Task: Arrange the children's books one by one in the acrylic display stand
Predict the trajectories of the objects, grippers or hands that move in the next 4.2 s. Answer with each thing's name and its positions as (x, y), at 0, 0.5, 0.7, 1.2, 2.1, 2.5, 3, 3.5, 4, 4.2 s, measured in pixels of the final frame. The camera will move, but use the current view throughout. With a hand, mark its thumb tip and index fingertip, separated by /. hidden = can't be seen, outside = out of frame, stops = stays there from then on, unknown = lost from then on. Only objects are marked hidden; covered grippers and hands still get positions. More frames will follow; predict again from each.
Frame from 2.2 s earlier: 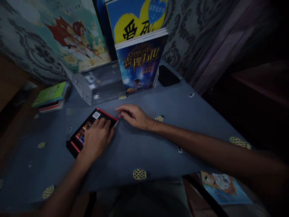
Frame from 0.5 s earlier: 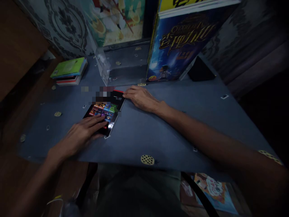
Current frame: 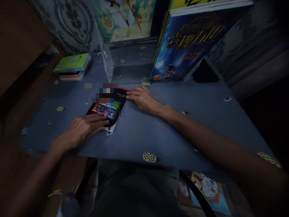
red and black folk culture book: (107, 109) (107, 110) (108, 110) (107, 110) (108, 107) (112, 109) (121, 113) (122, 113) (118, 101) (110, 81)
left hand: (104, 128)/(109, 123) (101, 130)/(111, 123) (95, 131)/(110, 125) (96, 131)/(110, 125) (99, 111)/(101, 104) (100, 114)/(104, 107) (100, 117)/(113, 114) (98, 116)/(113, 117) (102, 101)/(107, 97) (99, 84)/(103, 85)
right hand: (133, 100)/(124, 99) (129, 107)/(121, 107) (129, 107)/(121, 107) (119, 122)/(105, 118) (121, 113)/(115, 109) (126, 103)/(123, 98) (127, 103)/(124, 97) (128, 103)/(124, 97) (134, 92)/(127, 97) (134, 94)/(128, 94)

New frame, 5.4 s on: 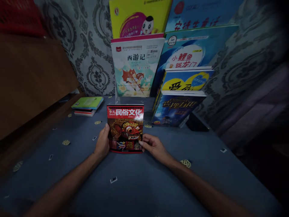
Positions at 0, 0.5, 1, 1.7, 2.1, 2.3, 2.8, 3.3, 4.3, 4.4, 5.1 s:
red and black folk culture book: (126, 129) (126, 131) (126, 148) (120, 151) (119, 152) (119, 151) (120, 150) (120, 151) (118, 156) (118, 158) (125, 156)
left hand: (109, 122)/(117, 123) (111, 123)/(117, 124) (119, 127)/(122, 135) (122, 140)/(123, 132) (127, 150)/(127, 135) (127, 151)/(127, 136) (126, 147)/(127, 135) (126, 147)/(127, 136) (117, 136)/(117, 129) (117, 134)/(115, 130) (115, 129)/(116, 125)
right hand: (137, 142)/(139, 144) (138, 142)/(140, 147) (147, 132)/(147, 134) (141, 139)/(140, 141) (145, 140)/(142, 136) (148, 143)/(142, 136) (146, 146)/(141, 144) (125, 190)/(110, 190) (137, 151)/(136, 149) (135, 155)/(135, 147) (142, 147)/(147, 127)

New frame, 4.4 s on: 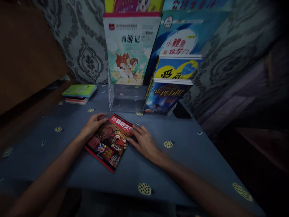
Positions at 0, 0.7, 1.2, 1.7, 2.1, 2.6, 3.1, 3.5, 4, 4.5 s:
red and black folk culture book: (112, 141) (117, 138) (120, 125) (118, 127) (120, 119) (124, 102) (125, 107) (128, 92) (126, 69) (125, 73)
left hand: (110, 120)/(109, 117) (109, 114)/(110, 111) (97, 113)/(100, 110) (97, 121)/(102, 117) (104, 123)/(104, 124) (109, 106)/(109, 106) (112, 112)/(111, 110) (114, 96)/(112, 96) (110, 72)/(107, 71) (111, 76)/(109, 74)
right hand: (127, 138)/(127, 132) (133, 130)/(139, 113) (136, 131)/(134, 137) (135, 133)/(133, 140) (136, 125)/(130, 126) (138, 106)/(135, 101) (138, 110)/(136, 107) (142, 96)/(139, 92) (144, 77)/(139, 69) (142, 79)/(137, 75)

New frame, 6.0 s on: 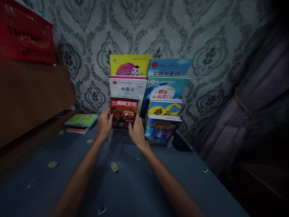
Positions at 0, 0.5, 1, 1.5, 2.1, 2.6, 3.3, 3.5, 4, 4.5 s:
lime green book: (82, 120) (82, 120) (82, 120) (82, 120) (81, 120) (81, 121) (81, 129) (79, 135) (81, 148) (89, 174)
left hand: (111, 114)/(112, 109) (110, 115)/(111, 106) (108, 115)/(110, 107) (97, 117)/(98, 113) (93, 127)/(88, 122) (92, 128)/(87, 123) (85, 138)/(86, 135) (87, 144)/(86, 144) (90, 159)/(88, 160) (108, 206)/(114, 190)
right hand: (130, 123)/(136, 112) (131, 123)/(135, 113) (131, 123)/(136, 113) (129, 124)/(137, 113) (105, 173)/(98, 167) (106, 175)/(102, 172) (106, 175)/(102, 173) (106, 176)/(102, 173) (106, 173)/(100, 166) (107, 169)/(102, 164)

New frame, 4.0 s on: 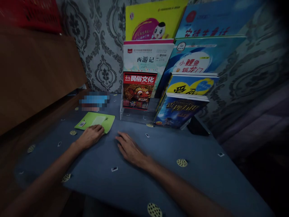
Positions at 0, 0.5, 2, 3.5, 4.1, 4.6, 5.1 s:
lime green book: (95, 122) (104, 143) (109, 163) (117, 159) (120, 158) (122, 156) (123, 155)
left hand: (104, 133)/(102, 133) (120, 168)/(125, 158) (111, 129)/(109, 128) (121, 132)/(125, 123) (123, 136)/(126, 136) (132, 145)/(142, 145) (140, 152)/(139, 147)
right hand: (118, 144)/(113, 139) (119, 142)/(115, 137) (130, 187)/(125, 176) (122, 143)/(121, 133) (140, 150)/(135, 144) (149, 144)/(142, 139) (149, 145)/(144, 139)

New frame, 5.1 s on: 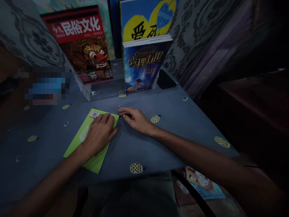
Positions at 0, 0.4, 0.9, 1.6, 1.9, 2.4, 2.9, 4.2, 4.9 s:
lime green book: (92, 140) (92, 139) (92, 139) (94, 138) (93, 136) (94, 124) (94, 125) (92, 124) (95, 124)
left hand: (116, 126)/(114, 121) (113, 123)/(112, 123) (115, 124)/(113, 119) (97, 166)/(105, 134) (97, 166)/(103, 136) (100, 149)/(107, 129) (100, 146)/(103, 142) (96, 142)/(102, 137) (87, 130)/(91, 124)
right hand: (123, 115)/(116, 112) (124, 115)/(116, 111) (124, 114)/(117, 108) (117, 124)/(112, 120) (113, 121)/(110, 115) (111, 111)/(109, 104) (108, 126)/(104, 126) (105, 149)/(101, 150) (104, 137)/(100, 131)

